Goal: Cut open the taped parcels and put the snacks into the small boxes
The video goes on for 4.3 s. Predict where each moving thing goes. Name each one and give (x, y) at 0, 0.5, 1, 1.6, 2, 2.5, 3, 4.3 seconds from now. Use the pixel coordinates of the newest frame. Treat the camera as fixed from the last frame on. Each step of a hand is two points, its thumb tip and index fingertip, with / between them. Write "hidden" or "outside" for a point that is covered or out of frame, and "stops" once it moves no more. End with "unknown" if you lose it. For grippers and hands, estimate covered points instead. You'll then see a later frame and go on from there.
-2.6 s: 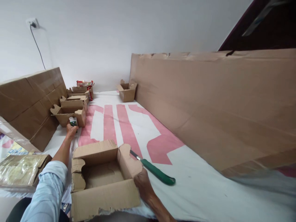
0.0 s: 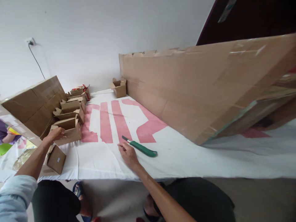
cardboard parcel with yellowish tape: (49, 160) (49, 160) (49, 160) (63, 158) (85, 153) (87, 153) (90, 148) (92, 152)
left hand: (64, 136)/(65, 135) (63, 134)/(64, 131) (41, 142)/(40, 141) (49, 158)/(46, 155) (65, 154)/(68, 149) (69, 154)/(70, 148) (77, 148)/(75, 143) (79, 151)/(79, 148)
right hand: (119, 147)/(117, 148) (119, 147)/(117, 148) (120, 148)/(117, 148) (117, 150)/(115, 150) (108, 153)/(105, 148) (108, 159)/(106, 153) (111, 154)/(109, 148) (143, 151)/(145, 150)

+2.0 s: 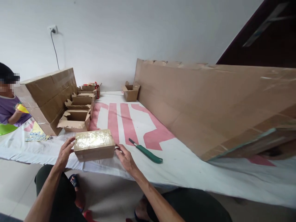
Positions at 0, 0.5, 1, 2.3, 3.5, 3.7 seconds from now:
cardboard parcel with yellowish tape: (94, 145) (96, 145) (101, 141) (100, 145) stops
green utility knife: (147, 152) (147, 152) (147, 152) (147, 148) (101, 133) (101, 132)
left hand: (76, 142)/(76, 138) (80, 143)/(79, 138) (88, 139)/(85, 134) (89, 142)/(89, 139) stops
right hand: (115, 150)/(112, 144) (114, 155)/(112, 149) (117, 151)/(115, 145) (149, 154)/(150, 154) (105, 133)/(106, 136) (106, 132)/(106, 135)

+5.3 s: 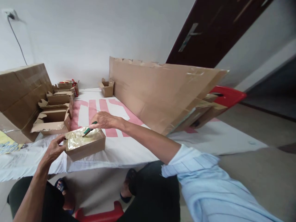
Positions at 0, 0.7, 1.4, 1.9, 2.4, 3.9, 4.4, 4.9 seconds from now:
cardboard parcel with yellowish tape: (85, 143) (85, 144) (87, 143) (87, 144) (86, 143) (76, 139) stops
green utility knife: (90, 129) (94, 127) (97, 129) (95, 128) hidden (129, 140) stops
left hand: (71, 145)/(70, 138) (73, 146)/(71, 139) (74, 148)/(73, 138) (74, 150)/(75, 137) (73, 149)/(74, 138) (66, 140)/(63, 131) unknown
right hand: (91, 127)/(97, 129) (96, 124)/(98, 127) (100, 128)/(99, 131) (98, 126)/(98, 131) unknown

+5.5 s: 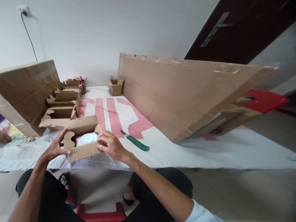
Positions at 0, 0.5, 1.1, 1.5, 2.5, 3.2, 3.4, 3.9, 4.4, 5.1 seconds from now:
cardboard parcel with yellowish tape: (84, 139) (88, 143) (91, 140) (91, 141) (91, 142) (90, 145) (90, 143) (91, 144) (91, 146) (88, 143)
pale blue and pink soft packet: (87, 139) (87, 139) (87, 139) (87, 139) (86, 145) (84, 147) (85, 147) (85, 146) (83, 139) (77, 123)
left hand: (72, 151)/(68, 128) (78, 153)/(74, 129) (79, 147)/(74, 130) (80, 143)/(78, 132) (83, 156)/(75, 132) (70, 133)/(72, 130) (69, 127)/(72, 128) (80, 151)/(76, 132) (80, 150)/(74, 129) (81, 128)/(75, 116)
right hand: (97, 145)/(97, 143) (97, 142)/(100, 145) (110, 130)/(109, 132) (105, 137)/(103, 139) (99, 145)/(95, 140) (97, 147)/(94, 143) (97, 148)/(94, 142) (94, 148)/(93, 141) unknown

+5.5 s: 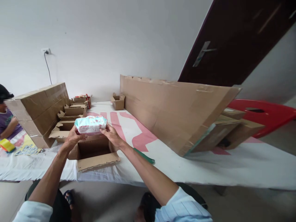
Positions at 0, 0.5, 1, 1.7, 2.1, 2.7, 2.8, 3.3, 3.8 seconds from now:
cardboard parcel with yellowish tape: (95, 152) (95, 152) (95, 152) (95, 152) (95, 152) (95, 152) (95, 152) (103, 154) (104, 156)
pale blue and pink soft packet: (91, 125) (92, 125) (93, 124) (92, 117) (92, 124) (55, 136) (48, 138) (59, 151) (70, 145)
left hand: (89, 136)/(84, 126) (90, 135)/(86, 127) (91, 132)/(87, 126) (89, 124)/(86, 120) (89, 131)/(86, 127) (52, 144)/(48, 131) (46, 146)/(41, 134) (58, 159)/(51, 149) (67, 148)/(64, 140)
right hand: (98, 129)/(98, 125) (100, 128)/(99, 125) (101, 126)/(100, 124) (103, 119)/(100, 118) (101, 126)/(99, 124) (96, 136)/(93, 123) (103, 133)/(102, 121) (119, 148)/(121, 137) (127, 146)/(128, 154)

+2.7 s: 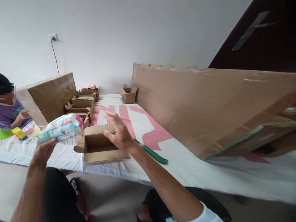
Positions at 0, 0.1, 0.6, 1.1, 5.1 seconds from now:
cardboard parcel with yellowish tape: (104, 145) (104, 145) (110, 148) (111, 150) (101, 124)
pale blue and pink soft packet: (61, 128) (54, 129) (65, 142) (76, 136) (74, 128)
left hand: (58, 136)/(54, 122) (52, 137)/(47, 126) (64, 150)/(57, 140) (73, 139)/(70, 131) (91, 133)/(89, 133)
right hand: (103, 130)/(101, 116) (111, 128)/(111, 115) (128, 143)/(130, 132) (136, 143)/(136, 151) unknown

